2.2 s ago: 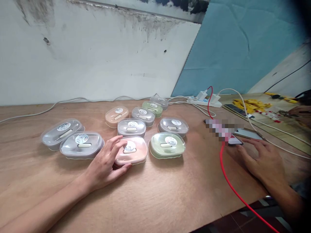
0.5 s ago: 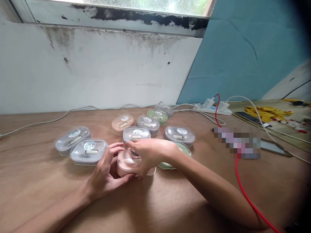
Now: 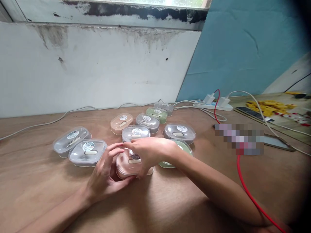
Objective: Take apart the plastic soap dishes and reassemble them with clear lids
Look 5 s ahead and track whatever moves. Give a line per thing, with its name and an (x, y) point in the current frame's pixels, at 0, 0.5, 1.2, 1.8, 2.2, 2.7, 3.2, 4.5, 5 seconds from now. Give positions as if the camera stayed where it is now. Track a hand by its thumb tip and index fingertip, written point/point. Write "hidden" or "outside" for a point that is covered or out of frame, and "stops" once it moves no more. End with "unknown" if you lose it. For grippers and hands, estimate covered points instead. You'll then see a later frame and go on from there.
pink slotted soap dish insert: (132, 165) (132, 163) (135, 158) (134, 161) (137, 164) (135, 159) (146, 120) (186, 109) (186, 109)
clear lid with sticker: (133, 161) (133, 159) (150, 121) (135, 153) (137, 135) (145, 121) hidden hidden hidden
cream soap dish base: hidden hidden hidden hidden hidden (140, 172) (135, 162) stops
clear lid with sticker: (136, 132) (136, 132) (136, 132) (136, 132) (136, 132) (136, 132) (136, 132) (136, 122) (159, 114)
left hand: (131, 174)/(125, 151) (132, 172)/(126, 147) (129, 171)/(130, 155) (131, 173)/(123, 144) (132, 179)/(122, 142) (130, 172)/(136, 160) (130, 172)/(123, 147) (130, 173)/(134, 157) (130, 173)/(134, 157)
right hand: (142, 177)/(122, 150) (141, 176)/(120, 148) (153, 136)/(149, 114) (145, 171)/(132, 142) (142, 152)/(136, 129) (143, 140)/(136, 124) (144, 131)/(152, 119) (138, 133)/(135, 118) (140, 133)/(140, 123)

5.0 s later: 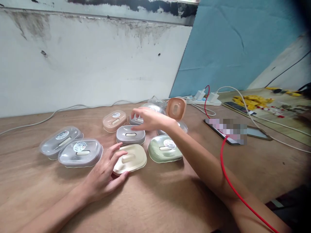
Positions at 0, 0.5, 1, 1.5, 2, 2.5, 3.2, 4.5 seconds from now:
cream soap dish base: (131, 159) (131, 159) (132, 163) (132, 163) stops
gray slotted soap dish insert: (131, 135) (128, 134) (132, 113) (160, 103) stops
gray slotted soap dish insert: (137, 117) (137, 117) (137, 117) (137, 117) (136, 125) (136, 128) (135, 119) (132, 107)
clear lid with sticker: (140, 117) (140, 117) (140, 117) (140, 117) (136, 121) (143, 112) (142, 109) hidden
cream soap dish base: hidden hidden hidden hidden hidden hidden (134, 126) (127, 127)
gray slotted soap dish insert: (164, 130) (164, 130) (164, 130) (164, 130) (164, 130) (164, 130) (164, 130) (158, 127)
clear lid with sticker: (172, 127) (172, 127) hidden hidden hidden hidden hidden (157, 122)
left hand: (124, 170)/(128, 155) (125, 171)/(128, 155) (126, 174)/(129, 161) (126, 174)/(129, 166) stops
right hand: (133, 129)/(133, 120) (131, 140)/(130, 134) (131, 119)/(135, 118) (141, 113)/(140, 107) (138, 131)/(134, 118) (145, 119)/(141, 113) (136, 118)/(141, 125) (153, 126)/(152, 115)

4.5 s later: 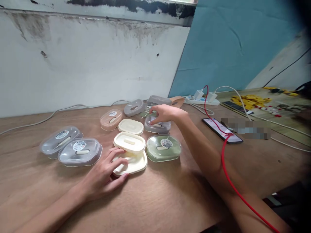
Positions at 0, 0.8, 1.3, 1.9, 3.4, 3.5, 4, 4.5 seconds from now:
gray slotted soap dish insert: (157, 126) (151, 129) (151, 129) (146, 115) (149, 111) stops
clear lid with sticker: (156, 122) (143, 116) (125, 118) stops
green slotted soap dish insert: (163, 148) (163, 148) (163, 148) (163, 148) (163, 148) (163, 148) (158, 146) (154, 138)
clear lid with sticker: (164, 144) (164, 144) (164, 144) (164, 144) (148, 129) (148, 120) hidden hidden
right hand: (152, 125)/(151, 114) (144, 126)/(148, 115) (143, 120)/(143, 120) (147, 122)/(150, 122) (144, 140)/(141, 126) (143, 133)/(139, 120) (156, 152)/(150, 134) (147, 145)/(150, 134)

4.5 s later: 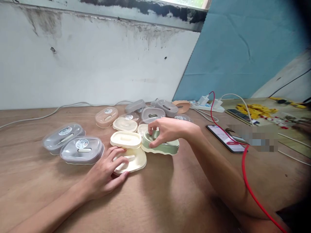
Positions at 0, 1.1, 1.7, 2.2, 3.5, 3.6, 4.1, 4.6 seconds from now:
cream soap dish base: (131, 161) (138, 156) stops
green slotted soap dish insert: (160, 142) (154, 128) stops
cream soap dish base: (163, 152) (170, 150) stops
gray slotted soap dish insert: (82, 151) (82, 151) (90, 151) (99, 157) (100, 158) (108, 140) (135, 116) (134, 115)
clear lid with sticker: (82, 146) (82, 146) (89, 147) (99, 152) hidden hidden (104, 134) (104, 134)
gray slotted soap dish insert: (64, 138) (64, 138) (64, 138) (64, 138) (64, 138) (64, 138) (67, 136) (105, 162)
clear lid with sticker: (65, 133) (65, 133) (65, 133) (65, 133) (65, 133) (65, 133) (67, 131) (108, 159)
left hand: (125, 171)/(129, 165) (115, 166)/(119, 166) (91, 157)/(95, 139) (100, 161)/(103, 144) (99, 169)/(102, 153) (97, 163)/(93, 142) (71, 138)/(63, 127) (106, 171)/(101, 148)
right hand: (151, 148)/(153, 137) (119, 168)/(116, 160) (130, 159)/(122, 160) (117, 165)/(108, 145) (107, 172)/(98, 146) (112, 156)/(108, 133) (138, 123)/(137, 109) (117, 176)/(97, 149)

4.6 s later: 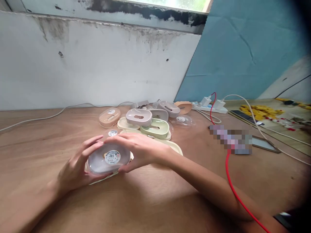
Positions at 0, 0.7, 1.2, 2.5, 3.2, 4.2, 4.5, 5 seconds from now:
gray slotted soap dish insert: (169, 108) (169, 108) (169, 108) (169, 108) (169, 108) (167, 109) (166, 110) (166, 113)
gray slotted soap dish insert: (159, 115) (159, 115) (159, 115) (159, 115) (159, 115) (159, 115) (150, 113) (141, 124)
gray slotted soap dish insert: (108, 159) (102, 152) (79, 133) hidden (71, 139) (75, 136) (76, 135) (65, 137)
clear lid with sticker: (111, 157) (133, 123) (128, 123) hidden hidden hidden hidden hidden
pink slotted soap dish insert: (110, 117) (110, 117) (110, 117) (115, 114) (117, 153) (83, 126) (94, 122) (94, 122)
clear lid with sticker: (111, 113) (111, 113) (111, 113) (114, 108) (140, 125) (118, 129) stops
cream soap dish base: hidden hidden hidden hidden hidden (112, 151) (112, 151) (105, 151)
left hand: (108, 169)/(104, 145) (103, 162)/(107, 153) (87, 139)/(83, 133) (116, 119)/(112, 106) (113, 160)/(119, 150) (85, 132)/(87, 129) (87, 133)/(85, 119) (108, 162)/(114, 144)
right hand: (119, 172)/(100, 147) (136, 133)/(133, 120) (132, 129)/(129, 123) (146, 117)/(143, 103) (141, 138)/(144, 127) (166, 112)/(165, 109) (157, 118)/(156, 112) (139, 128)/(138, 124)

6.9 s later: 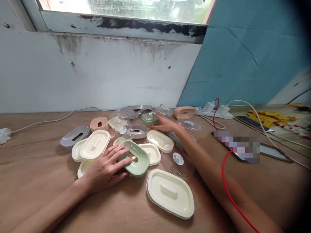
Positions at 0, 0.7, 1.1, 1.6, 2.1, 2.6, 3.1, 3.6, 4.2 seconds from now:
green slotted soap dish insert: (149, 119) (154, 127) (155, 132) (152, 128) (150, 120) (150, 124) stops
clear lid with sticker: (151, 115) (154, 122) (141, 122) (130, 127) stops
right hand: (152, 127)/(152, 114) (153, 128)/(152, 117) (139, 128)/(148, 121) (152, 136)/(155, 128) (154, 119)/(160, 123) (151, 120)/(157, 125) (166, 121)/(165, 111) (162, 120)/(163, 113) (160, 114)/(162, 108)

